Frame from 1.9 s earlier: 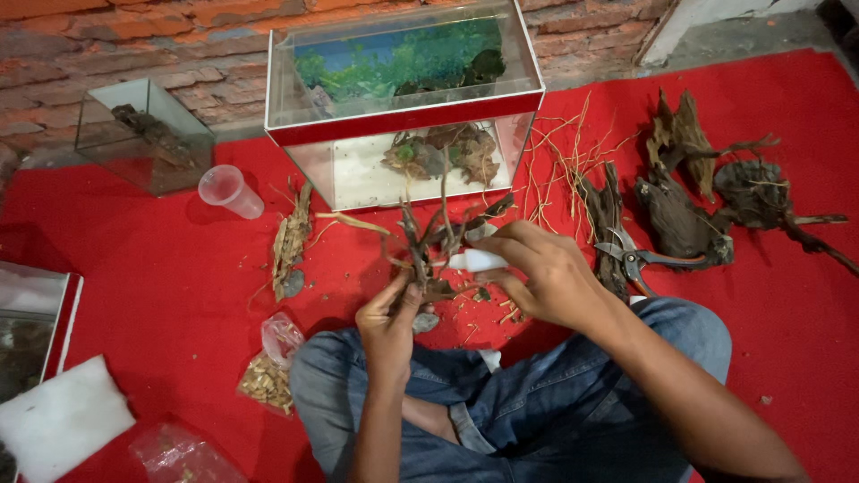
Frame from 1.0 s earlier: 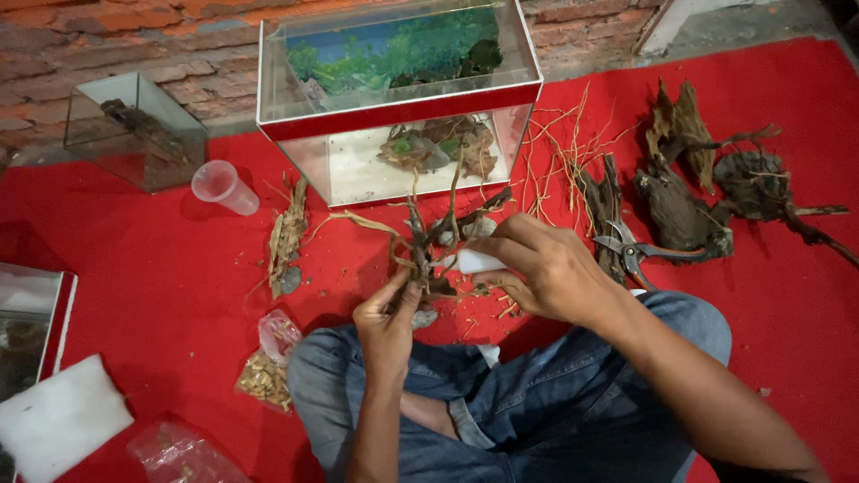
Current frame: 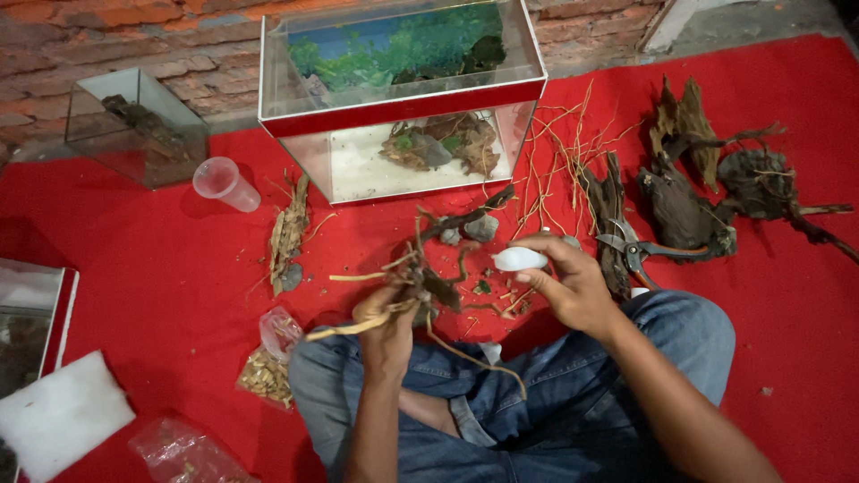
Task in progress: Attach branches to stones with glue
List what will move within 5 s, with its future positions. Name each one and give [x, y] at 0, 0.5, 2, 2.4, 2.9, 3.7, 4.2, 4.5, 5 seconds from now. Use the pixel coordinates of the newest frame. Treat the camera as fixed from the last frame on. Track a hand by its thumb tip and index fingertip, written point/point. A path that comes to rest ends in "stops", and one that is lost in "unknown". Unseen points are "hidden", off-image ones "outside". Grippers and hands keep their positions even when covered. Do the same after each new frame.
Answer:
white glue bottle: [518, 259] [541, 172] [503, 54] stops
small branched driftwood with thin twigs: [423, 282] [428, 284] [414, 317] [410, 315] [409, 315] [411, 314] [437, 258] [454, 246] [456, 243]
left hand: [421, 293]/[417, 278] [423, 297]/[414, 279] [401, 311]/[404, 283] [381, 298]/[402, 283] [400, 297]/[403, 278] [404, 301]/[405, 279] [437, 282]/[431, 270] [451, 278]/[442, 273] [422, 255]/[416, 242]
right hand: [521, 273]/[515, 247] [535, 190]/[548, 158] [488, 83]/[502, 39] [488, 83]/[502, 37] [488, 85]/[502, 40] [489, 89]/[512, 22] [455, 307]/[453, 260] [460, 290]/[453, 258] [458, 280]/[464, 277]

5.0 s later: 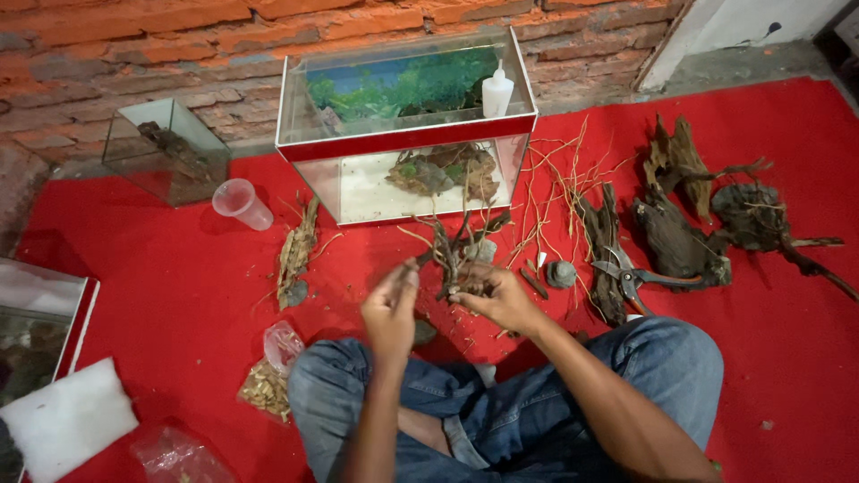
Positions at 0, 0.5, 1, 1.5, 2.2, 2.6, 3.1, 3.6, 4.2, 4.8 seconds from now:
small branched driftwood with thin twigs: [450, 264] [447, 272] [448, 265] [414, 286] [364, 294] [375, 298] [363, 293] [359, 290] [363, 279] [371, 277]
long dark branch with twigs and stone base: [481, 232] [481, 232] [481, 232] [481, 232] [481, 232] [481, 232] [454, 243] [434, 241] [425, 255] [425, 244]
gray oblong stone: [423, 331] [423, 331] [423, 331] [423, 331] [413, 331] [452, 312] stops
left hand: [416, 274]/[412, 262] [409, 261]/[410, 257] [411, 276]/[405, 256] [425, 313]/[414, 296] [394, 308]/[379, 303] [406, 311]/[399, 301] [399, 301]/[387, 300] [398, 300]/[386, 296] [388, 286]/[379, 284] [391, 282]/[382, 277]
right hand: [450, 299]/[456, 296] [447, 305]/[457, 301] [447, 296]/[456, 293] [422, 309]/[427, 299] [415, 347]/[420, 319] [459, 323]/[443, 308] [452, 251]/[456, 249] [454, 242]/[462, 244] [438, 272]/[454, 273] [440, 271]/[456, 273]

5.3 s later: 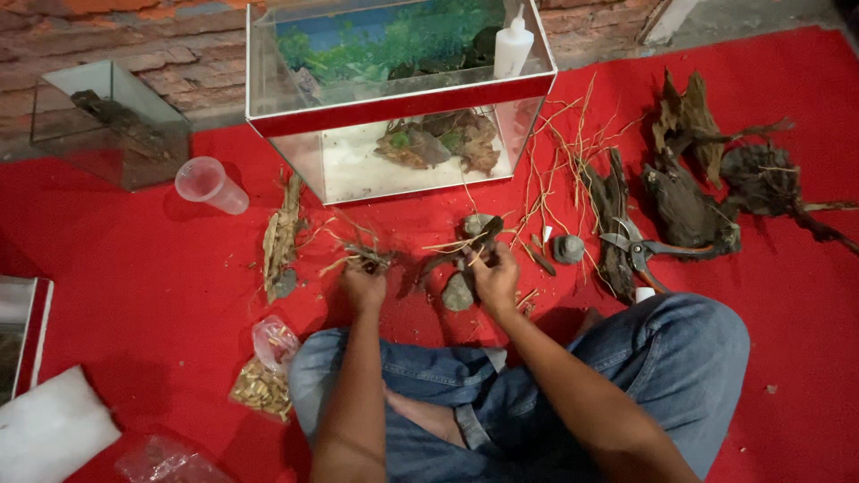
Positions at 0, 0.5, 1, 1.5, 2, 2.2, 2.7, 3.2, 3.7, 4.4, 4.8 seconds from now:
small branched driftwood with thin twigs: [368, 255] [375, 248] [365, 228] [367, 231] stops
long dark branch with twigs and stone base: [467, 250] [467, 251] [468, 248] [467, 249] [462, 264] [461, 285] [475, 300] [486, 325] [496, 356] [456, 362] [478, 363]
left hand: [381, 264]/[376, 259] [385, 256]/[381, 252] [379, 241]/[372, 234] [386, 244]/[368, 231] [419, 291]/[409, 277] [460, 316]/[453, 296] [436, 333]/[470, 325] [438, 362]/[464, 333] [514, 367]/[514, 326] [472, 367]/[479, 381] [494, 371]/[485, 361]
right hand: [466, 250]/[479, 252] [467, 253]/[481, 258] [467, 250]/[481, 255] [466, 250]/[481, 253] [456, 269]/[471, 264] [457, 296]/[469, 292] [470, 305]/[492, 307] [472, 330]/[503, 338] [503, 358]/[529, 364] [547, 385]/[553, 358] [539, 389]/[558, 358]

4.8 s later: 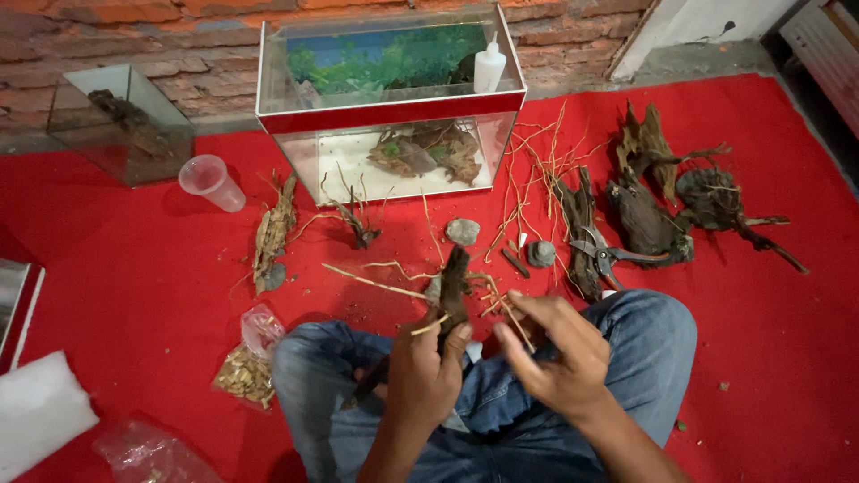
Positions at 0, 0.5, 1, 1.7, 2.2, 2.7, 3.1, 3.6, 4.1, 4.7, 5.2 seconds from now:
white glue bottle: [489, 70] [489, 70] [489, 70] [489, 70] [489, 70] [489, 70] [489, 70] [489, 70] [489, 72] [489, 89] [490, 82]
long dark branch with twigs and stone base: [450, 311] [466, 316] [472, 320] [468, 324] [455, 316] [458, 345] [463, 349] [417, 342] [410, 325] stops
left hand: [464, 327]/[458, 323] [480, 336]/[466, 324] [485, 342]/[474, 340] [481, 343]/[472, 362] [460, 336]/[467, 357] [458, 363]/[453, 366] [456, 373]/[468, 363] [414, 360]/[413, 373] [415, 339]/[393, 358] [418, 335]/[417, 354] [418, 333]/[411, 356]
right hand: [498, 325]/[513, 297] [516, 298]/[524, 292] [520, 287]/[521, 286] [497, 286]/[502, 272] [578, 251]/[555, 243] [581, 284]/[581, 268] [585, 310]/[589, 295] [527, 226]/[527, 227] [480, 94]/[509, 53] [475, 93]/[494, 75] [484, 84]/[504, 84]

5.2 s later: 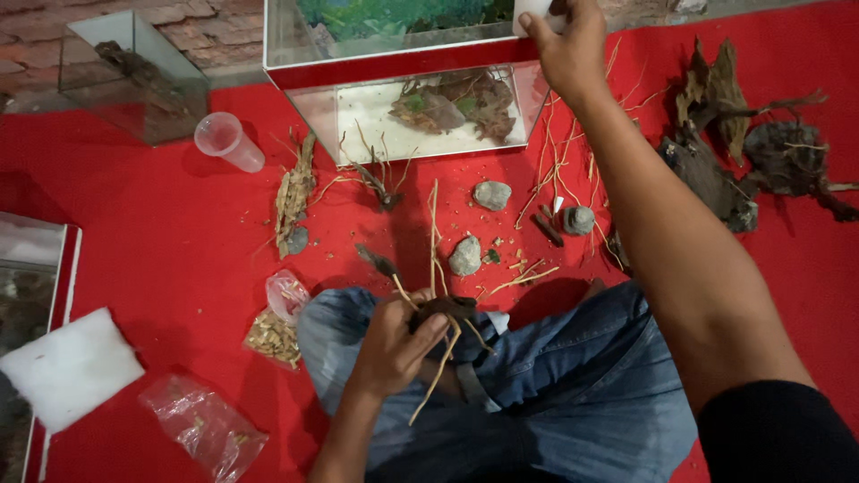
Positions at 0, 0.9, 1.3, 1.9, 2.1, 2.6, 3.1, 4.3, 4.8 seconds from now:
white glue bottle: [533, 13] [622, 251] [620, 269] [648, 237] [661, 220] [627, 196] [614, 200] [600, 199] [600, 198]
long dark branch with twigs and stone base: [436, 310] [469, 286] [483, 285] [489, 271] [486, 256] [487, 238] stops
left hand: [443, 315]/[436, 336] [493, 294]/[471, 286] [513, 295]/[493, 290] [516, 312]/[475, 251] [495, 280]/[464, 243] [499, 265]/[460, 236] [496, 267]/[463, 244] [500, 269]/[465, 249] [500, 270]/[475, 263]
right hand: [526, 16]/[550, 16] [612, 286]/[622, 234] [614, 289]/[604, 251] [630, 259]/[623, 221] [651, 237]/[635, 205] [636, 198]/[614, 181] [614, 205]/[599, 186] [614, 196]/[589, 179] [606, 200]/[588, 180]

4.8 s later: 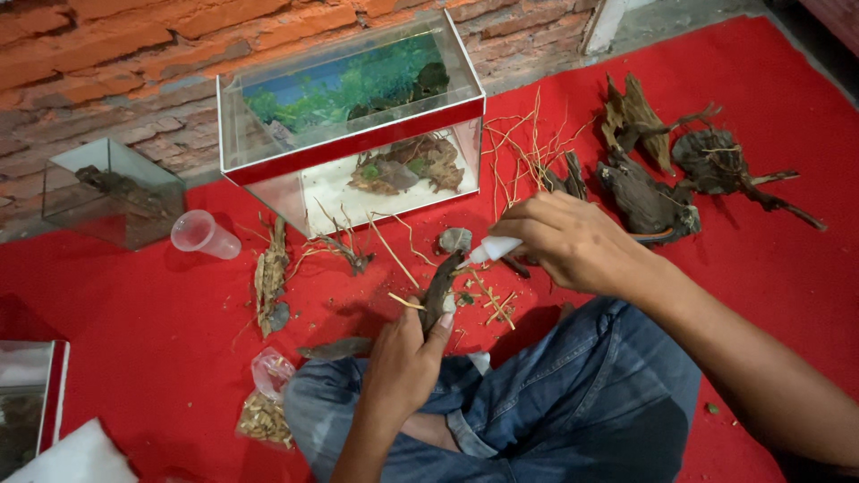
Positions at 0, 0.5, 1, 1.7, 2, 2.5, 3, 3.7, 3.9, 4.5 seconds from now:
white glue bottle: [494, 248] [491, 248] [488, 249] [535, 220] [545, 218] [524, 154] [444, 74] stops
long dark branch with twigs and stone base: [436, 294] [437, 294] [436, 293] [431, 328] [430, 335] [426, 324] [426, 328] [419, 331] [411, 331] [389, 295]
left hand: [449, 318]/[431, 315] [450, 317]/[437, 324] [447, 316]/[435, 312] [437, 342]/[457, 335] [421, 351]/[453, 353] [422, 325]/[441, 331] [421, 331]/[445, 332] [411, 334]/[440, 343] [401, 337]/[431, 343] [384, 301]/[408, 300]
right hand: [511, 245]/[492, 231] [515, 237]/[490, 231] [514, 233]/[489, 229] [542, 235]/[538, 206] [552, 235]/[549, 205] [518, 175]/[520, 143] [440, 90]/[451, 60] [436, 98]/[446, 54] [438, 109]/[448, 42] [455, 324]/[434, 317]

